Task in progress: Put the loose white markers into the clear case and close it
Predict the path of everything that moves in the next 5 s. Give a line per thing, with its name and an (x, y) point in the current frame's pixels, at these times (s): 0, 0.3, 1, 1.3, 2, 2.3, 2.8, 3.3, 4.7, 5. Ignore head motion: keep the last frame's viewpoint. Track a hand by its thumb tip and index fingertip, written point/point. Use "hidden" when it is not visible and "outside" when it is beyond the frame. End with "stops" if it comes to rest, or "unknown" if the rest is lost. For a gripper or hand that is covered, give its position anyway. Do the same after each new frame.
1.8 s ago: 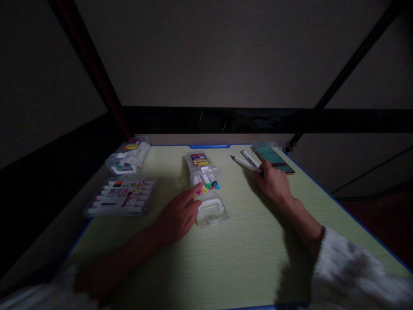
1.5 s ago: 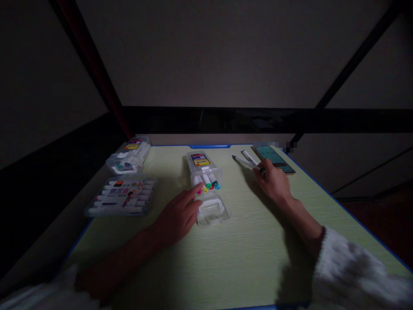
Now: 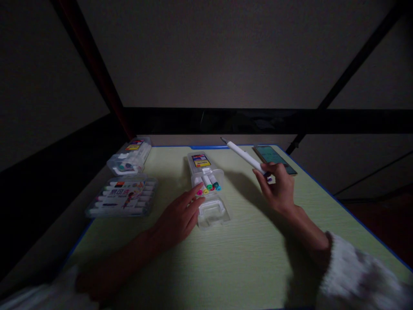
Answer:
white marker with blue end: (247, 158) (242, 159) (240, 173) (240, 176) (235, 180) (232, 186) (229, 191) (222, 192) (229, 197) (233, 205)
left hand: (196, 209)/(206, 201) (195, 209)/(206, 201) (196, 209)/(206, 201) (195, 209)/(206, 201) (196, 216)/(212, 203) (197, 215)/(214, 202) (196, 215)/(214, 202) (197, 213)/(213, 197) (199, 218)/(218, 206) (198, 218)/(218, 210)
right hand: (254, 173)/(259, 170) (257, 173)/(262, 171) (262, 179)/(262, 174) (262, 180)/(263, 176) (258, 185)/(259, 182) (255, 189)/(254, 190) (252, 195)/(248, 193) (244, 200)/(241, 198) (233, 205)/(225, 191) (234, 215)/(226, 200)

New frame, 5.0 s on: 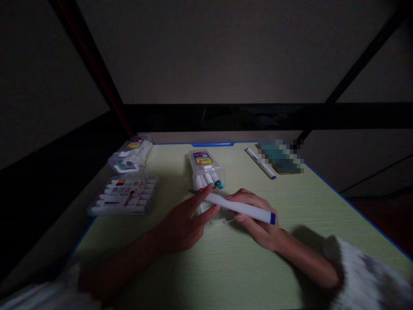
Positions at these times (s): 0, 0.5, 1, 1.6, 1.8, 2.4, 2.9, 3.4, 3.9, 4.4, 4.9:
white marker with blue end: (234, 206) (235, 221) (232, 221) (229, 219) (225, 215) (223, 213) (221, 208) (220, 206) (218, 203) stops
right hand: (235, 217)/(226, 202) (231, 234)/(223, 214) (228, 232)/(220, 215) (227, 230)/(223, 222) (227, 232)/(223, 225) (225, 229)/(221, 223) (226, 225)/(222, 221) (230, 222)/(218, 215) (227, 224)/(216, 209) (228, 223)/(218, 213) (228, 223)/(218, 212)

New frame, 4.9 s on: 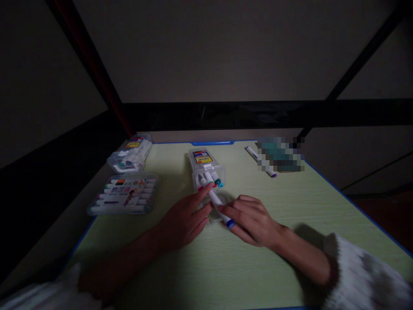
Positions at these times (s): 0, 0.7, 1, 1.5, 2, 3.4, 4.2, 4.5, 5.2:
white marker with blue end: (216, 201) (215, 201) (215, 201) (214, 201) (214, 201) (214, 200) (213, 196) (212, 195) (211, 193)

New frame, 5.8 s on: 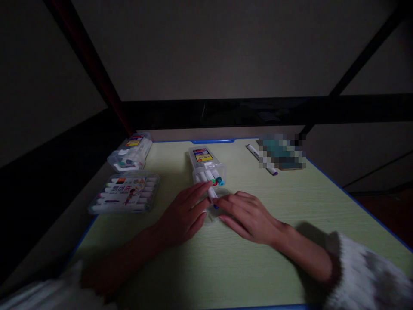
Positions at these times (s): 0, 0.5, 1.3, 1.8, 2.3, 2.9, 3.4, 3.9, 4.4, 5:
white marker with blue end: (210, 188) (208, 186) (207, 182) (207, 183) (206, 181) (204, 178) (204, 177) (203, 176) stops
left hand: (203, 211)/(212, 202) (203, 211)/(209, 200) (201, 209)/(210, 197) (200, 210)/(210, 195) (201, 209)/(214, 193) (201, 209)/(212, 189) stops
right hand: (221, 217)/(213, 206) (221, 217)/(212, 202) (220, 216)/(211, 196) (221, 216)/(216, 204) (219, 216)/(213, 202) (219, 216)/(211, 198) stops

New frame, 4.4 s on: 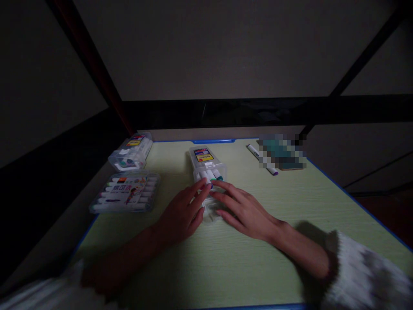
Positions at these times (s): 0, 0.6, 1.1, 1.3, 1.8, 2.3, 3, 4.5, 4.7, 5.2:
left hand: (201, 207)/(213, 186) (201, 206)/(212, 186) (201, 206)/(210, 183) (201, 207)/(210, 183) (201, 207)/(209, 183) (200, 207)/(209, 185) (197, 213)/(208, 206) (196, 217)/(206, 214) stops
right hand: (218, 211)/(210, 196) (218, 210)/(210, 197) (217, 210)/(210, 197) (217, 210)/(210, 198) (216, 209)/(214, 201) (216, 209)/(211, 201) (238, 197)/(233, 196) (254, 170)/(255, 162) (255, 170)/(255, 162) (258, 169)/(255, 163)

